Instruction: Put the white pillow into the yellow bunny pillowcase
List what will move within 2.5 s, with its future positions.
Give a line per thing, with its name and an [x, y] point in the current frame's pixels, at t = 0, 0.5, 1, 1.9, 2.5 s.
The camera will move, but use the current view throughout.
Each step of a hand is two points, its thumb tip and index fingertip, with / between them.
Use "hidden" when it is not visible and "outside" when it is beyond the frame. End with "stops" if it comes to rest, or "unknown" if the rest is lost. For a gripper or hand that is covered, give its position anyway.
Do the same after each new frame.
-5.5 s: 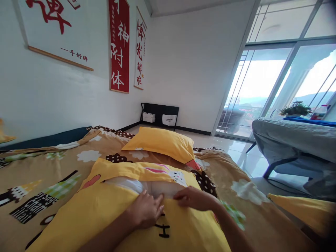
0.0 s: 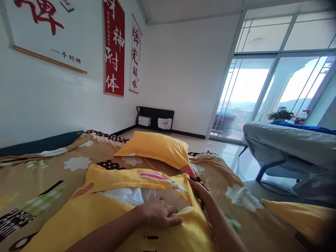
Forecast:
yellow bunny pillowcase: [126, 213] [137, 223] [137, 227] [139, 219] [134, 223]
white pillow: [142, 196] [154, 201] [156, 214] [162, 202] [152, 192]
left hand: [182, 225]/[176, 223] [141, 185]/[145, 179] [119, 197]/[124, 199] [132, 202]/[135, 200] [139, 192]/[141, 190]

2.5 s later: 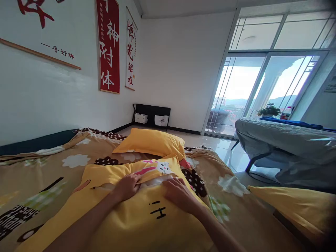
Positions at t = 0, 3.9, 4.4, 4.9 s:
yellow bunny pillowcase: [136, 210] [125, 237] [125, 232] [139, 241]
white pillow: [151, 183] [155, 229] [153, 224] [149, 204]
right hand: [165, 193]/[163, 183] outside outside outside/[218, 239]

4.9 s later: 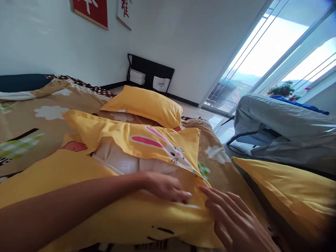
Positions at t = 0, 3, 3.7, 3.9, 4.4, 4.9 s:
yellow bunny pillowcase: [123, 196] [127, 173] [128, 175] [128, 175] [132, 172] [130, 173]
white pillow: [138, 165] [137, 149] [135, 152] [140, 149] [136, 151] [137, 151]
left hand: [190, 201]/[173, 209] [80, 133]/[79, 130] [106, 150]/[101, 159] [110, 147]/[104, 154] [128, 153]/[125, 160] [114, 152]/[114, 154]
right hand: [213, 213]/[203, 200] [192, 163]/[191, 158] [165, 157]/[168, 164] [168, 156]/[173, 163] [160, 159]/[162, 163] [163, 158]/[167, 165]

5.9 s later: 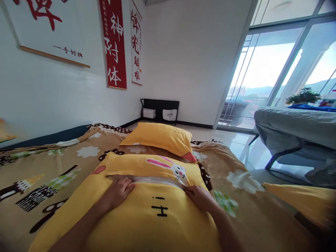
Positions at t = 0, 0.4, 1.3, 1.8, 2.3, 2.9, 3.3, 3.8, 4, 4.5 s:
yellow bunny pillowcase: [144, 203] [138, 210] [142, 193] [134, 195] [134, 193] [135, 193] [137, 194] [134, 194] stops
white pillow: [151, 181] [147, 176] [162, 182] stops
left hand: [134, 183]/[133, 188] [112, 187]/[116, 183] [103, 170]/[107, 171] [100, 179]/[106, 174] [101, 179]/[106, 176] [103, 178]/[108, 176] [100, 178]/[104, 177] [106, 178]/[110, 176] [107, 175]/[108, 179] [107, 175]/[108, 178]
right hand: [185, 190]/[185, 196] [185, 182]/[186, 189] [120, 179]/[115, 178] [109, 182]/[102, 178] [107, 185]/[103, 183] [109, 186]/[103, 179] [109, 188]/[104, 180] [109, 179]/[103, 176] [108, 178]/[104, 175] [109, 177]/[107, 176]

